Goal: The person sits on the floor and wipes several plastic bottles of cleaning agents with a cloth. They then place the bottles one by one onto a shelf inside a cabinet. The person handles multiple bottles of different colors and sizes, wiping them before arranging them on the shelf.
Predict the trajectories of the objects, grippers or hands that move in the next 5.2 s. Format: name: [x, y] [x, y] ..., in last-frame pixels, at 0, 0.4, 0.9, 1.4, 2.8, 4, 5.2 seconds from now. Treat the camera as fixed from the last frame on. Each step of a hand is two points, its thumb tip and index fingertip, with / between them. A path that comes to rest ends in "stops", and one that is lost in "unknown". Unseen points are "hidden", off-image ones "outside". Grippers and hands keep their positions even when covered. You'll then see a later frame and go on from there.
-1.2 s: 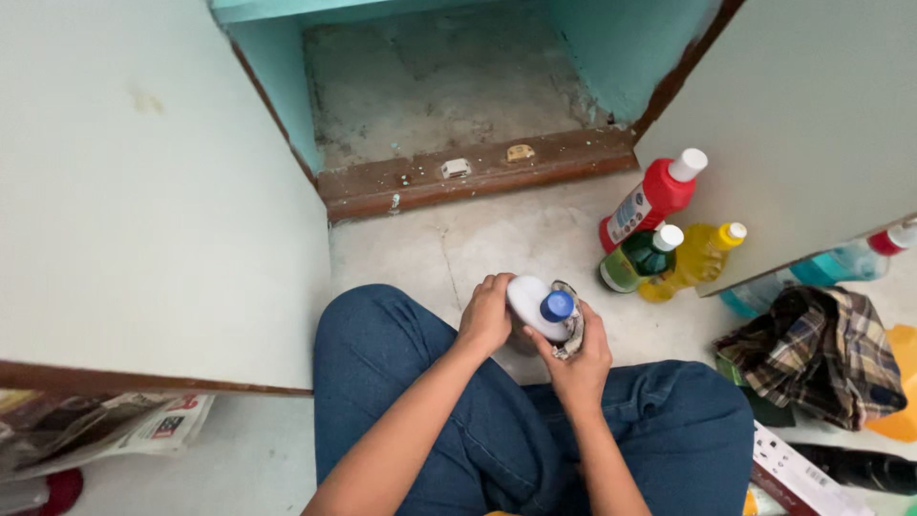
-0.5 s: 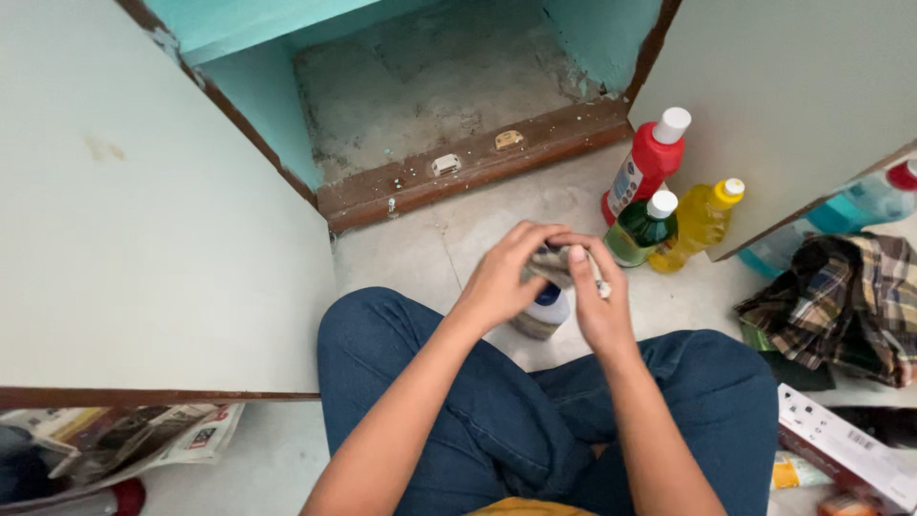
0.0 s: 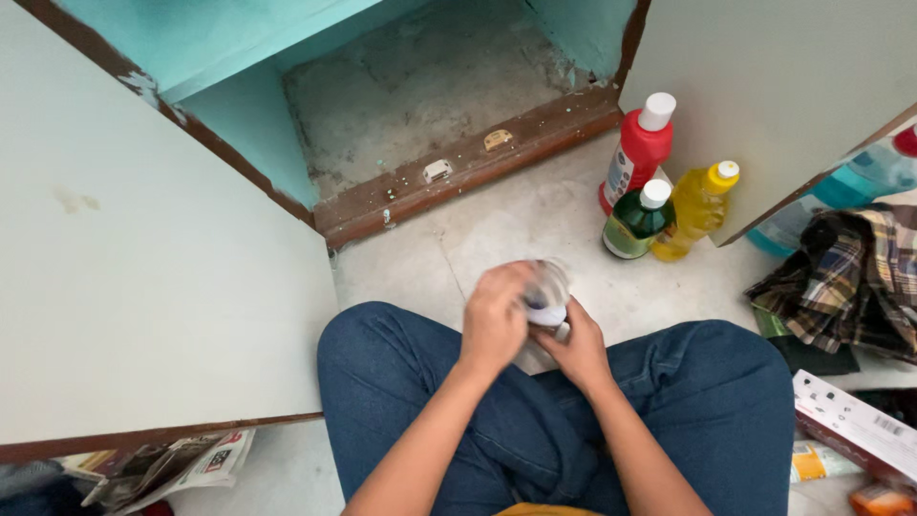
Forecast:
purple cleaner bottle with blue cap: [546, 318] [528, 298] [569, 307] [603, 339] [543, 293] [542, 336] [606, 313]
small black-and-white checked cloth: [545, 284] [497, 261] [531, 252] [582, 291] [500, 338] [546, 294] [528, 371]
left hand: [509, 302]/[525, 277] [485, 276]/[484, 272] [532, 303]/[517, 262] [590, 327]/[593, 277] [550, 349]/[529, 318] [589, 324]/[582, 280] [520, 299]/[558, 311]
right hand: [530, 334]/[550, 303] [513, 319]/[535, 282] [562, 306]/[560, 300] [644, 319]/[589, 294] [537, 303]/[556, 305] [608, 296]/[577, 284] [713, 299]/[654, 292]

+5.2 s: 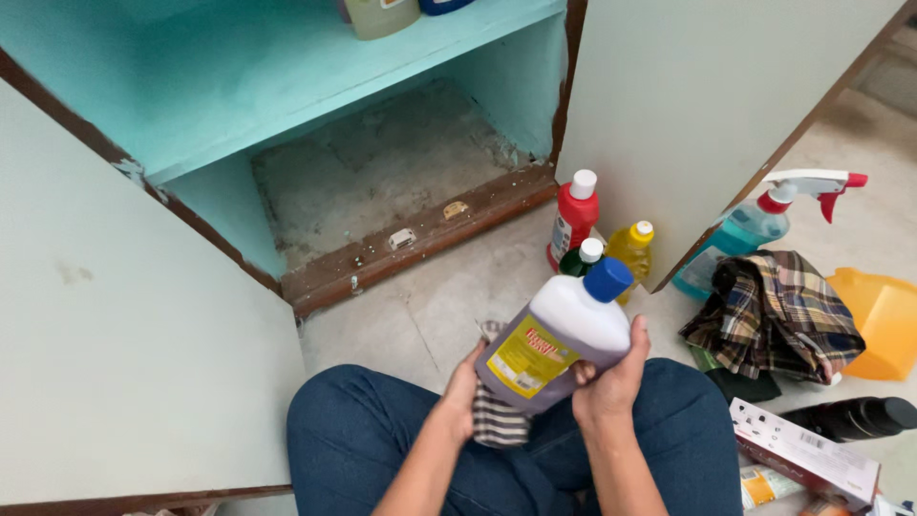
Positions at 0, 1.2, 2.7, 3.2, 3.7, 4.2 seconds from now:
purple cleaner bottle with blue cap: [556, 338] [536, 338] [542, 347] [514, 350] [506, 337] [503, 270]
small black-and-white checked cloth: [499, 409] [449, 331] [587, 341] [579, 335] [545, 353] [545, 353]
left hand: [485, 339]/[521, 348] [420, 309]/[402, 303] [541, 337]/[521, 316] [509, 327]/[532, 309] [520, 366]/[485, 346] [499, 298]/[478, 270]
right hand: [641, 320]/[596, 319] [589, 311]/[555, 330] [571, 326]/[575, 312] [544, 353]/[549, 345] [552, 343]/[557, 339] [487, 315]/[526, 251]

